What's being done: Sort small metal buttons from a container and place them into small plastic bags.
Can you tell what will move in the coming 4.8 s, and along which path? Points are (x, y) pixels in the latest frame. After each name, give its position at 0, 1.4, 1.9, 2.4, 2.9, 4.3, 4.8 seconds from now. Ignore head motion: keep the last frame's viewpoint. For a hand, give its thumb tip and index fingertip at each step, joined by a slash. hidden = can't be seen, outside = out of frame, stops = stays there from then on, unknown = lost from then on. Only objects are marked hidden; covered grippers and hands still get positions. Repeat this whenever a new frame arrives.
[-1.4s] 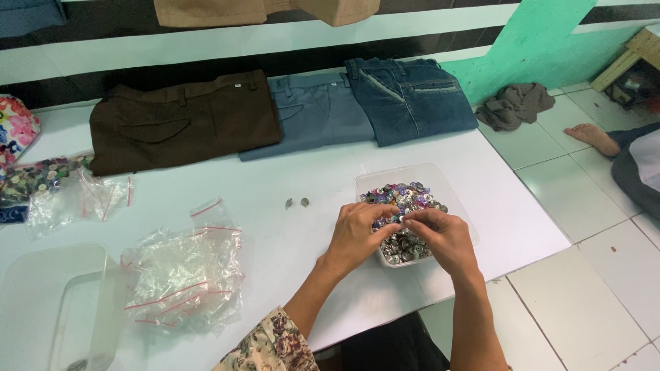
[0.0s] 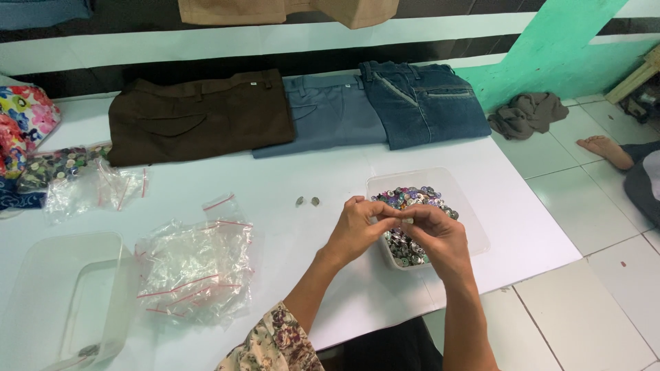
small metal button: (407, 221) (314, 213) stops
left hand: (401, 222)/(401, 218) (297, 214)/(300, 209) (329, 197)/(329, 192) (408, 242)/(412, 239) (410, 234)/(409, 228) (391, 220)/(393, 214) (377, 215)/(379, 201)
right hand: (400, 227)/(400, 214) (315, 214)/(316, 197) (331, 223)/(329, 204) (428, 246)/(423, 235) (417, 238)/(415, 221) (387, 235)/(390, 229) (390, 221)/(392, 213)

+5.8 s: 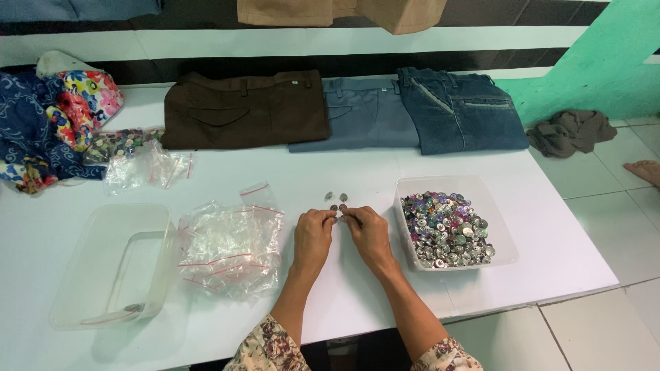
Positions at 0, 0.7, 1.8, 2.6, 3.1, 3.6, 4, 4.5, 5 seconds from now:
small metal button: hidden hidden hidden hidden (410, 219) (332, 222) (330, 227) (331, 224) hidden
small metal button: hidden hidden hidden hidden (417, 219) (343, 228) (340, 227) (340, 225) hidden
left hand: (329, 221)/(333, 215) (374, 208)/(380, 200) (449, 227)/(454, 217) (446, 229)/(449, 222) (409, 224)/(412, 215) (331, 225)/(331, 219) (324, 229)/(328, 223) (329, 222)/(332, 213) (377, 218)/(383, 213)
right hand: (348, 217)/(344, 211) (389, 236)/(383, 224) (449, 224)/(449, 220) (462, 226)/(461, 220) (421, 228)/(421, 219) (349, 232)/(344, 226) (347, 230)/(341, 223) (349, 228)/(345, 218) (417, 227)/(408, 218)

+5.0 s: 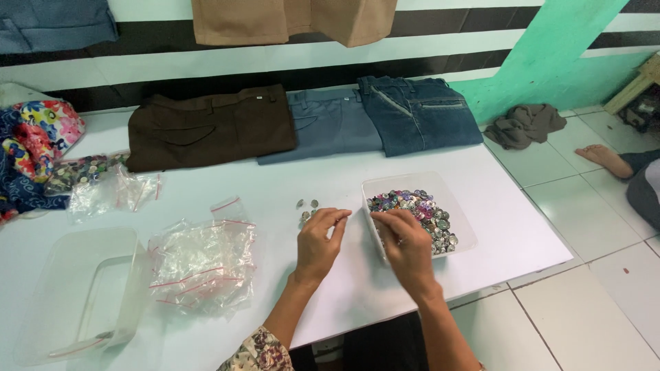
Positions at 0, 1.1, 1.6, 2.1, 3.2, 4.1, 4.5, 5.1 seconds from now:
left hand: (345, 218)/(350, 213) (383, 212)/(394, 210) (397, 210)/(396, 200) (387, 204)/(388, 201) (357, 230)/(356, 224) (297, 247)/(300, 239) (303, 247)/(301, 235) (306, 249)/(301, 234)
right hand: (381, 222)/(372, 215) (414, 201)/(408, 198) (401, 204)/(402, 201) (416, 199)/(414, 192) (414, 204)/(410, 200) (317, 246)/(317, 240) (318, 242)/(317, 237) (323, 238)/(321, 232)

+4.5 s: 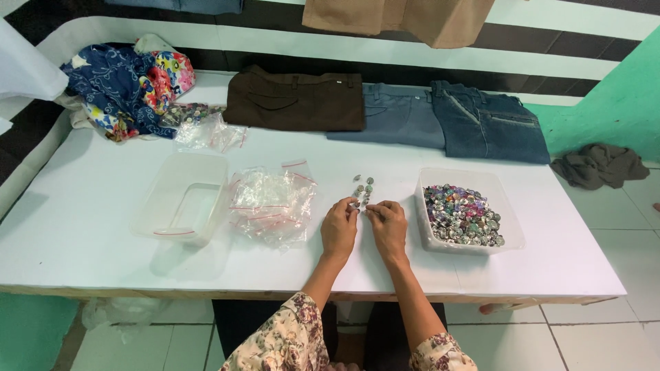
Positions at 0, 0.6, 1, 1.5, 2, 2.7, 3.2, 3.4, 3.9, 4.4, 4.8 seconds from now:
left hand: (354, 211)/(354, 201) (355, 215)/(354, 200) (352, 211)/(353, 199) (359, 207)/(355, 197) (358, 212)/(356, 198) (357, 212)/(355, 198) (358, 211)/(356, 198) (355, 205)/(354, 196) (358, 209)/(361, 199) (345, 194)/(349, 181) (313, 224)/(323, 217)
right hand: (368, 211)/(368, 206) (373, 209)/(372, 204) (377, 209)/(374, 203) (377, 210)/(374, 205) (375, 210)/(372, 205) (374, 209)/(371, 203) (378, 208)/(373, 201) (375, 208)/(370, 200) (368, 214)/(366, 202) (356, 193)/(352, 186) (285, 170)/(287, 159)

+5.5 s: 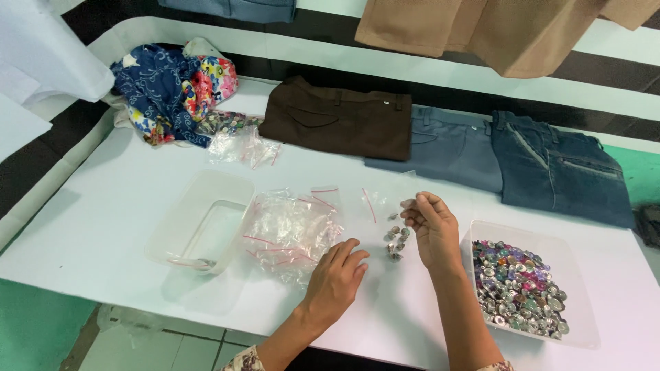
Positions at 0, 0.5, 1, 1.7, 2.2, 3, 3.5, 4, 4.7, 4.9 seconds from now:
small clear zip bag: (387, 201) (415, 194) (393, 207) (394, 213) (380, 204) (381, 207) (389, 213) (387, 213) (393, 220) (393, 221)
small metal button: (409, 222) (409, 222) (409, 222) (409, 222) (409, 222) (396, 212) (413, 207) (402, 211) hidden hidden
left hand: (363, 265)/(365, 256) (399, 198)/(401, 197) (393, 210)/(386, 210) (398, 226)/(402, 193) (399, 214)/(381, 183) (401, 219)/(384, 189) (406, 228)/(393, 191) (405, 227)/(392, 190) (411, 237)/(402, 201) (411, 237)/(401, 201)
right hand: (420, 198)/(418, 197) (427, 210)/(424, 209) (401, 217)/(407, 202) (397, 223)/(398, 225) (421, 217)/(420, 209) (401, 221)/(395, 210) (414, 209)/(412, 200) (405, 212)/(404, 202) stops

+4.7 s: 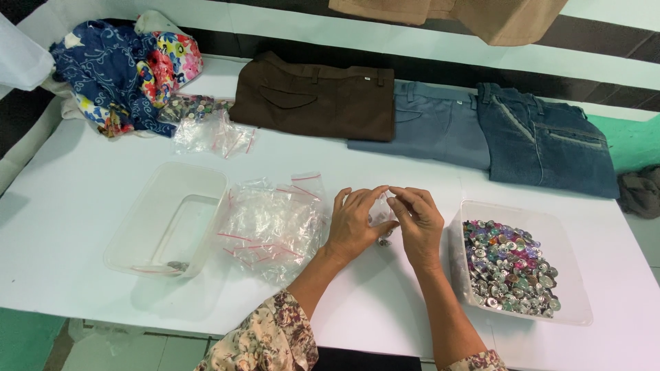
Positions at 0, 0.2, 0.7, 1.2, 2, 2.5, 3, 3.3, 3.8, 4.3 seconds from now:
small clear zip bag: (378, 208) (379, 209) (362, 193) (364, 195) (372, 201) (373, 203) (378, 208) (367, 197) (366, 197) (371, 201)
left hand: (397, 224)/(387, 186) (397, 225)/(386, 186) (385, 199)/(364, 171) (389, 202)/(367, 173) (391, 213)/(376, 176) (392, 215)/(378, 178) (395, 221)/(383, 184) (386, 206)/(366, 175) (385, 207)/(365, 175) (390, 212)/(374, 178)
right hand: (392, 200)/(393, 188) (390, 199)/(393, 188) (392, 205)/(393, 199) (387, 216)/(385, 211) (395, 198)/(391, 191) (396, 198)/(391, 190) (394, 198)/(391, 190) (392, 202)/(392, 204) (381, 227)/(377, 220) (388, 218)/(384, 213)

